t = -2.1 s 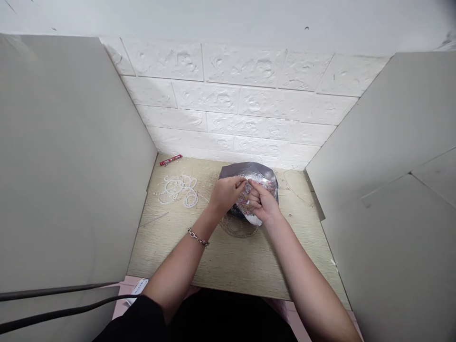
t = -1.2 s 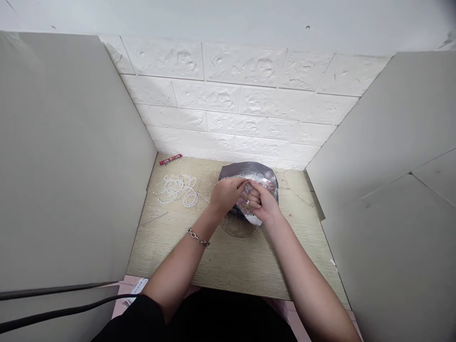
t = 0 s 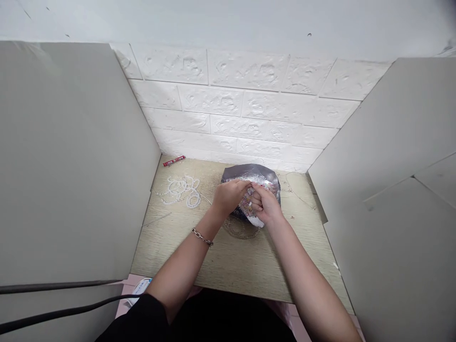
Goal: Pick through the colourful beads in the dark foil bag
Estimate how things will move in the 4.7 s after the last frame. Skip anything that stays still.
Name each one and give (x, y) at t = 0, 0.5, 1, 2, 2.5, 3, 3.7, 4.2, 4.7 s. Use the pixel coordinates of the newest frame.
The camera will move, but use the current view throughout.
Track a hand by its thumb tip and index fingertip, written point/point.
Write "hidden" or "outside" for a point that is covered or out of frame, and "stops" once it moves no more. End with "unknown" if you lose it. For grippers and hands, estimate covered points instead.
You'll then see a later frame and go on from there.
left hand: (249, 187)/(250, 183) (251, 186)/(252, 182) (252, 188)/(254, 182) (255, 181)/(255, 188) (252, 180)/(252, 188) (251, 181)/(248, 189) (252, 181)/(258, 186) (254, 184)/(256, 191) (252, 180)/(252, 188)
right hand: (254, 184)/(256, 190) (255, 182)/(257, 189) (255, 183)/(257, 189) (258, 181)/(255, 183) (255, 182)/(251, 181) (255, 182)/(250, 182) (255, 184)/(250, 182) (258, 182)/(253, 183) (257, 192)/(259, 181)

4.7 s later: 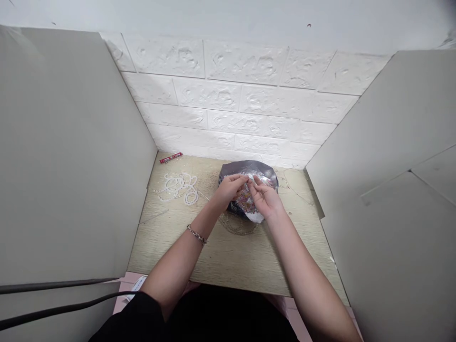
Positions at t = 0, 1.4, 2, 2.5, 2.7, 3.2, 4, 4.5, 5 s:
right hand: (255, 188)/(257, 177) (260, 178)/(258, 178) (260, 177)/(253, 178) (257, 177)/(253, 177) (257, 178)/(253, 177) (256, 178)/(252, 177) (253, 178)/(247, 178) stops

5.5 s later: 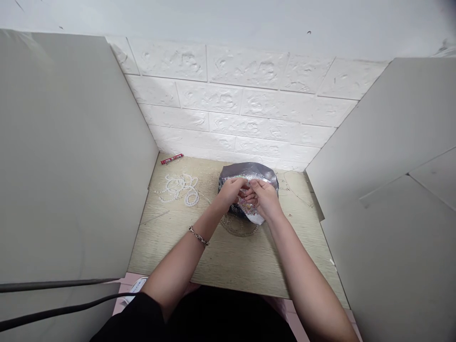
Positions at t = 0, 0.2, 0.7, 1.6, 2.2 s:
left hand: (248, 181)/(246, 187) (252, 181)/(248, 186) (248, 188)/(244, 193) (250, 180)/(248, 186) (255, 187)/(255, 191)
right hand: (251, 181)/(249, 185) (254, 178)/(252, 184) (252, 179)/(251, 186) (260, 179)/(257, 178) (263, 176)/(256, 174)

